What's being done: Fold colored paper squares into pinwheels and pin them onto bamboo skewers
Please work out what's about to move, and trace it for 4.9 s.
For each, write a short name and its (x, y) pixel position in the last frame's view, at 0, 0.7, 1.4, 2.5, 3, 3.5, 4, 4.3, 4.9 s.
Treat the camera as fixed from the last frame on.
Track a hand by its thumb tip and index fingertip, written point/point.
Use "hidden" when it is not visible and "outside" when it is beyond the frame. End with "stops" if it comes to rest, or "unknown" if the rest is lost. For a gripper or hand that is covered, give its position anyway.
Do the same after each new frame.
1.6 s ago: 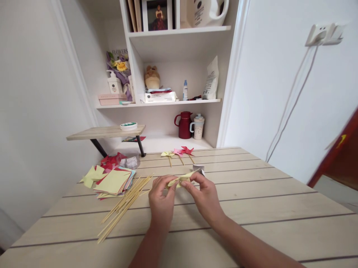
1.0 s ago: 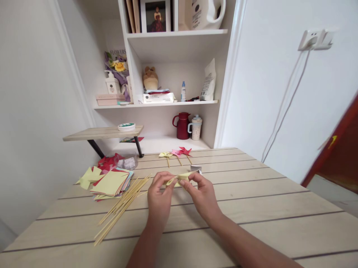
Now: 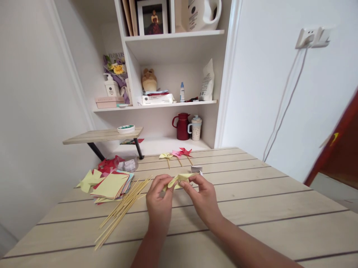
yellow paper pinwheel: (181, 180) (182, 180) (187, 195) (186, 194) (188, 193) (184, 197) (184, 201) (185, 196) (193, 189)
left hand: (174, 182)/(175, 182) (173, 185)/(179, 183) (171, 194)/(184, 191) (173, 192)/(180, 187) (175, 191)/(180, 189) (171, 193)/(182, 190) (175, 194)/(185, 189) (176, 195)/(182, 186) (191, 198)/(185, 187)
right hand: (182, 181)/(186, 186) (183, 182)/(187, 187) (187, 187)/(185, 186) (189, 187)/(186, 190) (189, 187)/(186, 190) (187, 192)/(185, 191) (192, 193)/(184, 195) (194, 191)/(185, 192) (193, 187)/(191, 189)

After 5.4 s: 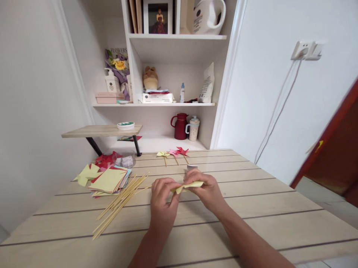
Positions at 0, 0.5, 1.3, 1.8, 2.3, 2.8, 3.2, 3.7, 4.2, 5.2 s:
yellow paper pinwheel: (187, 186) (187, 193) (190, 177) (192, 175) (191, 177) (193, 176) (193, 175) (193, 175) (193, 175) (203, 164)
short bamboo skewer: hidden hidden hidden hidden hidden hidden hidden (131, 190) (144, 190) (191, 187)
short bamboo skewer: (146, 188) (146, 188) hidden hidden (155, 186) (146, 197) (138, 209) stops
left hand: (176, 188)/(180, 188) (173, 191)/(184, 191) (153, 185)/(156, 178) (144, 185)/(149, 182) (153, 195)/(153, 188) (153, 209)/(153, 201) (128, 200)/(131, 203) (124, 197)/(124, 200) (129, 198)/(130, 202) (186, 194)/(188, 199)
right hand: (185, 186)/(185, 187) (186, 186)/(186, 189) (195, 174)/(197, 174) (195, 172)/(199, 171) (194, 173)/(197, 173) (196, 173)/(199, 171) (196, 173)/(199, 171) (196, 172)/(199, 170) (197, 171)/(200, 169) (202, 162)/(204, 163)

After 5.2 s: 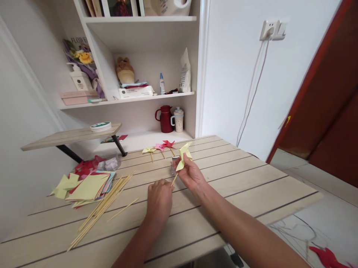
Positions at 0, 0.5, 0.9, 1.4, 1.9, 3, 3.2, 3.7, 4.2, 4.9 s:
yellow paper pinwheel: (183, 156) (178, 166) (171, 169) (163, 182) (168, 188) (170, 190) (169, 189) (170, 185) (171, 185) (171, 188)
short bamboo skewer: (175, 179) (140, 167) (146, 171) (152, 170) (159, 172) (172, 179) (167, 174) (168, 172) (172, 174) (172, 176)
left hand: (170, 187)/(173, 191) (142, 172)/(145, 171) (148, 172)/(151, 172) (152, 173)/(158, 176) (152, 180)/(159, 173) (158, 194)/(168, 181) (162, 185)/(170, 181) (164, 183)/(167, 182) (163, 186)/(169, 180) (156, 190)/(167, 179)
right hand: (182, 154)/(185, 154) (178, 161)/(181, 160) (172, 166)/(175, 165) (166, 177)/(168, 177) (178, 182)/(171, 183) (177, 185)/(171, 184) (177, 183)/(170, 184) (176, 178)/(171, 180) stops

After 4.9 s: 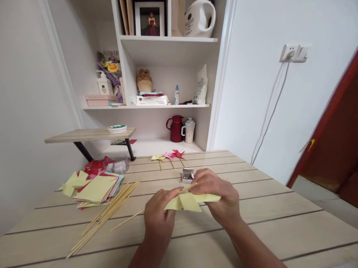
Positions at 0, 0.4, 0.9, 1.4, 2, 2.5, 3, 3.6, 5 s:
yellow paper pinwheel: (189, 201) (189, 201) (189, 201) (192, 198) (191, 198) (189, 201) (188, 201) (188, 201) (172, 209)
short bamboo skewer: (188, 188) (189, 189) (186, 186) (189, 187) (184, 187) (189, 188) (187, 188) (186, 187) (166, 181)
left hand: (169, 201)/(183, 190) (169, 202)/(184, 192) (172, 200)/(184, 194) (175, 199)/(184, 193) (167, 198)/(178, 187) (169, 200)/(183, 191) (171, 200)/(183, 193) (175, 199)/(184, 195) (167, 181)/(171, 184)
right hand: (197, 193)/(192, 194) (197, 194)/(192, 195) (197, 193)/(193, 195) (199, 191)/(196, 192) (198, 192)/(194, 192) (193, 194)/(192, 193) (196, 195)/(192, 195) (197, 195)/(192, 195) (173, 199)/(172, 201)

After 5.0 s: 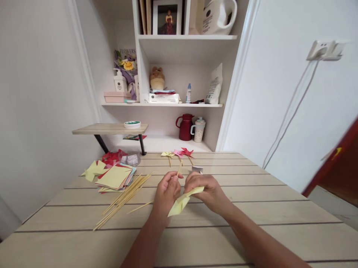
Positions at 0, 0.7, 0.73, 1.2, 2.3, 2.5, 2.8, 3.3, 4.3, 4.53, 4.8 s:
yellow paper pinwheel: (183, 200) (192, 183) (193, 183) (194, 188) stops
short bamboo skewer: (177, 176) (183, 174) (183, 174) (193, 177) (194, 180) stops
left hand: (179, 175)/(182, 179) (182, 181)/(186, 179) (182, 182)/(186, 180) (185, 190)/(191, 185) (183, 191)/(192, 185) stops
right hand: (185, 192)/(184, 193) (200, 177)/(197, 178) (201, 177)/(198, 178) (203, 179)/(198, 182) (202, 184)/(198, 185) (201, 183)/(198, 184) stops

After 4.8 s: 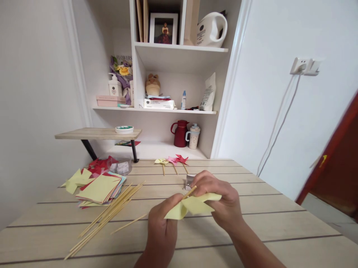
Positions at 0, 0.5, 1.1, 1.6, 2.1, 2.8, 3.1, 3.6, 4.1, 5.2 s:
yellow paper pinwheel: (190, 205) (191, 206) (190, 208) (192, 214) (188, 206) (169, 177) (157, 174) (160, 173) (168, 169) (165, 172)
short bamboo skewer: (189, 193) (189, 194) (191, 195) (189, 204) (186, 196) (164, 202) (157, 204) (161, 200) (166, 190) (166, 193)
left hand: (176, 207)/(187, 199) (173, 209)/(185, 200) (176, 208)/(182, 200) (174, 219)/(182, 202) (170, 211)/(183, 200) (170, 184)/(172, 187) (158, 181)/(161, 181) (163, 183)/(163, 183) (170, 186)/(167, 182) (157, 181)/(158, 189)
right hand: (195, 195)/(194, 197) (196, 197)/(194, 198) (196, 199)/(197, 198) (198, 201)/(196, 200) (191, 192)/(192, 194) (207, 165)/(201, 169) (164, 197)/(165, 204) (156, 213)/(160, 213) (163, 203)/(169, 209) (163, 206)/(170, 211)

